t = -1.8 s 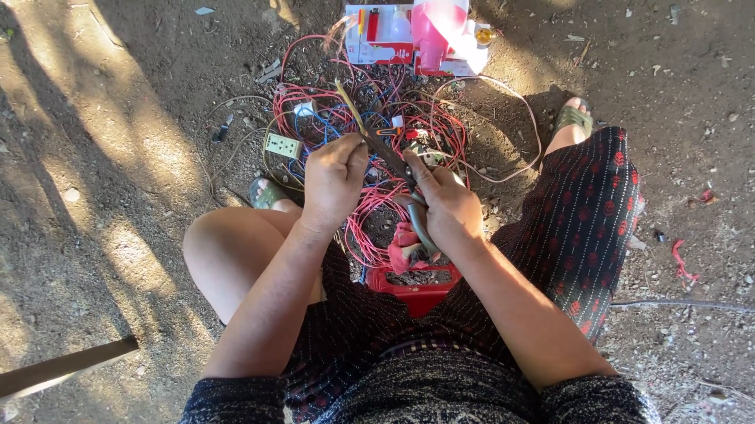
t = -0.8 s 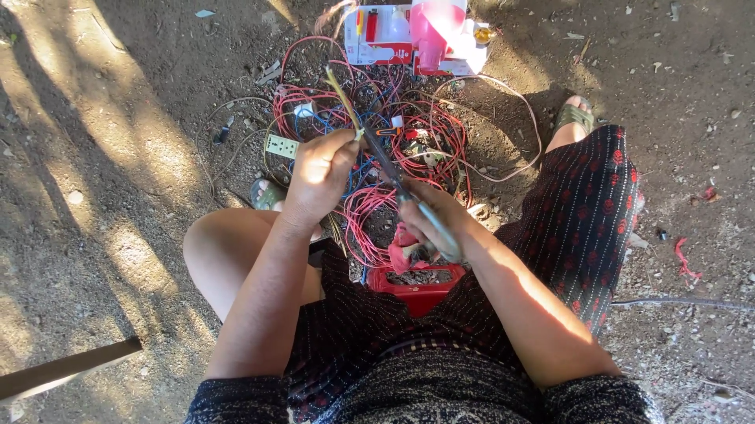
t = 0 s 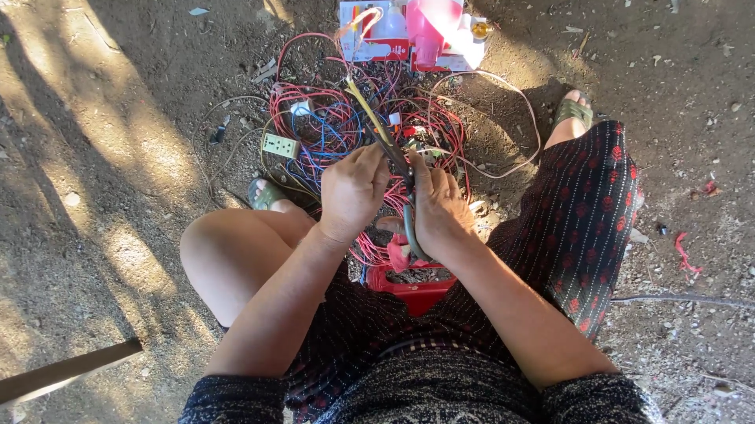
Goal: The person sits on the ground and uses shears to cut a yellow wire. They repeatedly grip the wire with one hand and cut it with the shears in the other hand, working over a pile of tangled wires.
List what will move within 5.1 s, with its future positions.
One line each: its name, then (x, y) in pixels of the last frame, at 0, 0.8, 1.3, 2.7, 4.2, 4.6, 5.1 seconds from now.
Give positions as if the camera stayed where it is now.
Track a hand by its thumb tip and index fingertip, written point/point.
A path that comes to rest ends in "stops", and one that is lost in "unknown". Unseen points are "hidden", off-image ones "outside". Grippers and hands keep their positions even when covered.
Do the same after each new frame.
large metal shears with grey-green handles: (408, 186) (416, 192) (414, 179) (422, 170) (415, 180) (405, 189) (407, 192)
short yellow wire with frayed copper end: (368, 113) (362, 118) (371, 122) (388, 134) (375, 107) (356, 116) (355, 120)
left hand: (379, 157)/(385, 154) (381, 159)/(382, 149) (391, 168)/(390, 159) (350, 141)/(363, 128) (355, 150)/(374, 154) (357, 154)/(363, 166) (366, 158)/(356, 175)
right hand: (377, 179)/(410, 176) (404, 187)/(417, 200) (388, 223)/(414, 154) (406, 174)/(400, 179) (381, 189)/(415, 144) (387, 224)/(396, 149) (389, 197)/(401, 165)

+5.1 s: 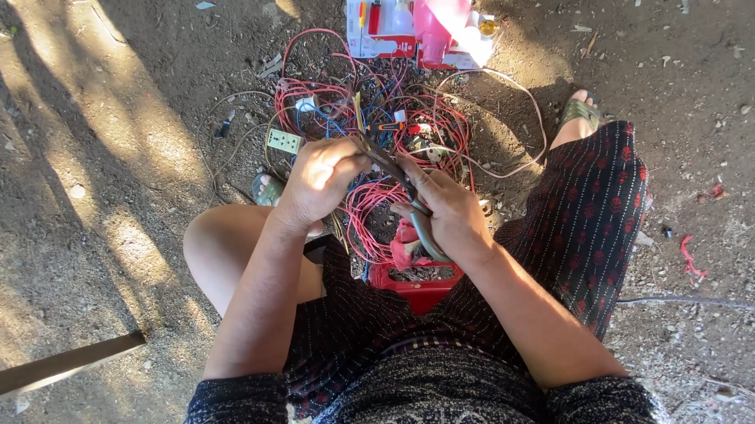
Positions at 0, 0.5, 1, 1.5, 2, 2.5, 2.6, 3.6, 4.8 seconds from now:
large metal shears with grey-green handles: (410, 191) (412, 196) (411, 192) (421, 191) (417, 181) (423, 188) (430, 176) (419, 185) (417, 174)
short yellow wire with frayed copper end: (359, 118) (362, 123) (367, 116) (369, 114) (386, 116) (391, 115) (395, 112) (392, 106) (380, 109)
left hand: (369, 157)/(359, 173) (369, 151)/(367, 164) (367, 148)/(370, 159) (362, 142)/(375, 159) (362, 144)/(381, 158) (355, 142)/(373, 147) (357, 142)/(376, 146) (359, 140)/(367, 130) (343, 139)/(357, 129)
right hand: (392, 196)/(404, 164) (390, 211)/(400, 155) (407, 209)/(395, 177) (401, 208)/(421, 151) (414, 186)/(399, 199) (416, 181)/(408, 160) (406, 188)/(432, 141) (394, 192)/(414, 159) (413, 196)/(404, 147)

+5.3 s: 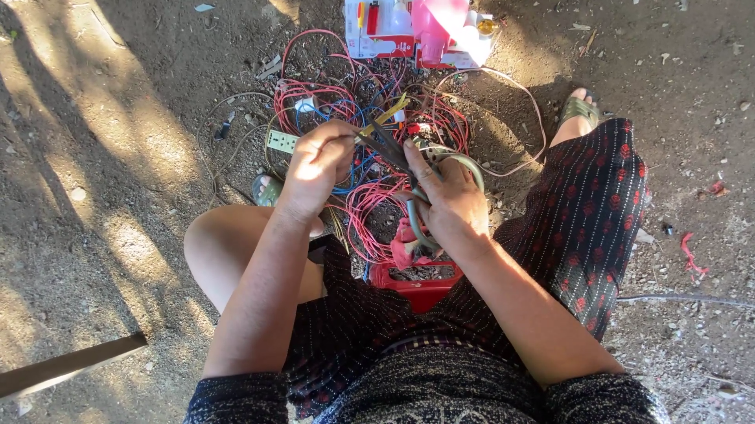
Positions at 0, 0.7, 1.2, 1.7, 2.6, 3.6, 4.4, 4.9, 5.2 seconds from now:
large metal shears with grey-green handles: (414, 177) (414, 194) (419, 176) (419, 190) (417, 183) (416, 191) (462, 148) (446, 152) (432, 167)
short yellow wire with frayed copper end: (383, 117) (372, 137) (383, 123) (376, 128) (379, 133) (363, 124) (423, 157) (387, 122) (382, 114)
left hand: (348, 141)/(366, 137) (346, 139)/(359, 143) (268, 96)/(326, 103) (384, 150)/(386, 145) (402, 174)/(407, 169) (376, 152)/(383, 151) (399, 186)/(407, 183) (373, 144)/(383, 147) (363, 138)/(373, 139)
right hand: (394, 193)/(406, 143) (397, 206)/(402, 156) (405, 193)/(410, 160) (392, 209)/(409, 154) (405, 195)/(417, 145) (391, 212)/(398, 170) (449, 164)/(457, 133) (443, 156)/(428, 154) (423, 169)/(412, 173)

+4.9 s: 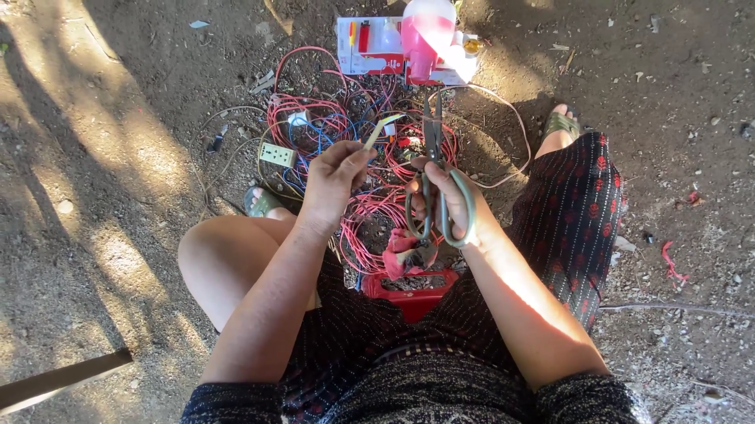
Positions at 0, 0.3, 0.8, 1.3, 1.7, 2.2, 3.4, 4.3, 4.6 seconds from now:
large metal shears with grey-green handles: (434, 158) (421, 172) (474, 153) (487, 150) (484, 154) (444, 177) (407, 189) (410, 200) (409, 189)
short yellow wire with frayed copper end: (377, 130) (372, 122) (390, 139) (422, 182) (398, 160) (368, 147) (347, 114) (353, 122) (347, 125)
left hand: (364, 151)/(374, 154) (354, 145)/(364, 146) (367, 154)/(377, 157) (389, 188)/(406, 185) (319, 137)/(397, 166) (390, 162)/(405, 161) (356, 156)/(367, 155) (357, 160)/(365, 164) (351, 160)/(364, 158)
right hand: (430, 161)/(417, 161) (412, 174)/(402, 179) (453, 151)/(458, 135) (460, 155)/(464, 138) (457, 155)/(463, 141) (413, 174)/(427, 157) (385, 199)/(410, 176) (385, 226)/(401, 155) (390, 213)/(406, 149)

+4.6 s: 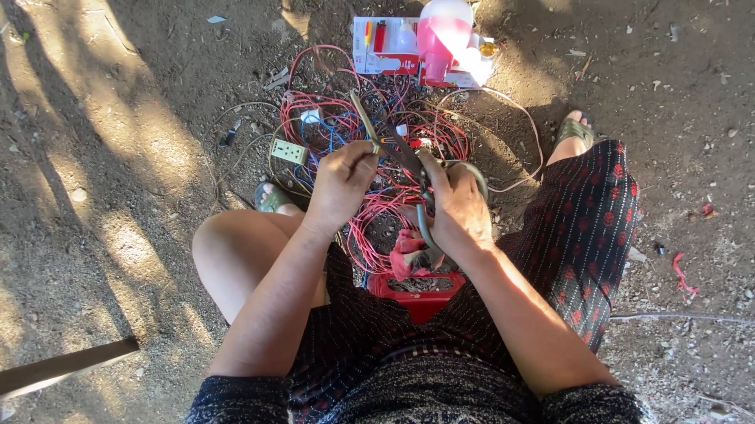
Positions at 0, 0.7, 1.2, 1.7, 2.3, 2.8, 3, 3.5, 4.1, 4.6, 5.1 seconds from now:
large metal shears with grey-green handles: (425, 187) (418, 196) (421, 211) (411, 223) (434, 213) (425, 198) (422, 203) (429, 203) (425, 198) (423, 195) (426, 213)
short yellow wire with frayed copper end: (366, 120) (361, 125) (358, 136) (350, 150) (381, 130) (376, 127) (377, 129) (376, 132) (375, 123) (375, 128) (377, 136)
left hand: (368, 156)/(381, 155) (375, 163)/(381, 170) (370, 166)/(381, 173) (367, 176)/(373, 189) (386, 172)/(388, 180) (389, 167)/(392, 174) (389, 166)/(398, 167) (392, 169)/(397, 169) (380, 156)/(391, 165) (389, 160)/(394, 176) (385, 166)/(391, 180)
right hand: (404, 211)/(423, 147) (403, 206)/(410, 163) (401, 219)/(401, 187) (405, 239)/(391, 247) (402, 245)/(426, 174) (397, 246)/(426, 159) (403, 231)/(424, 163) (415, 193)/(432, 191) (395, 237)/(421, 168) (397, 200)/(419, 182) (408, 207)/(421, 178)

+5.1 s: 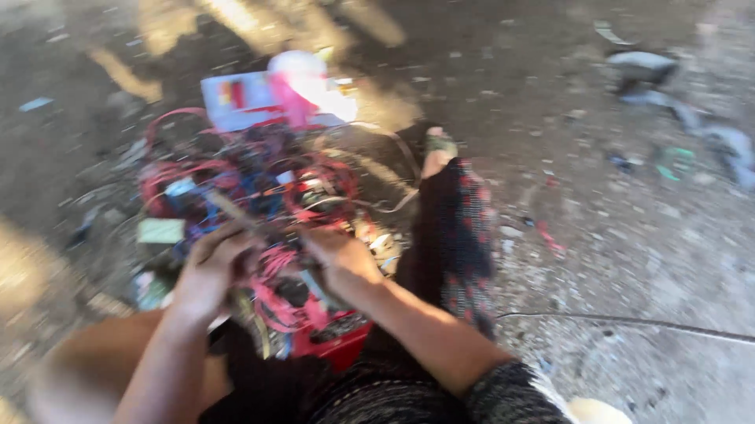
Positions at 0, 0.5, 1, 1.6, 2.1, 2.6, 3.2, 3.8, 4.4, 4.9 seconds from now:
large metal shears with grey-green handles: (304, 265) (320, 266) (298, 260) (314, 225) (297, 236) (327, 226) (291, 255) (292, 256) (302, 263) (298, 262)
short yellow wire with frayed copper end: (231, 208) (234, 208) (237, 207) (297, 238) (300, 248) (251, 199) (213, 193) (223, 203) (223, 216) (224, 220)
left hand: (248, 234)/(259, 244) (257, 235)/(258, 223) (220, 230)/(227, 227) (266, 256)/(280, 260) (283, 274)/(300, 270) (237, 235)/(255, 229) (221, 234)/(234, 227) (230, 239)/(241, 237) (228, 238)/(238, 235) (229, 238)/(239, 230)
right hand: (286, 264)/(290, 234) (318, 232)/(312, 256) (286, 275)/(283, 251) (300, 231)/(303, 224) (310, 224)/(288, 238) (309, 228)/(314, 226) (269, 275)/(281, 218) (279, 268)/(275, 220) (285, 270)/(280, 239) (275, 269)/(274, 250)

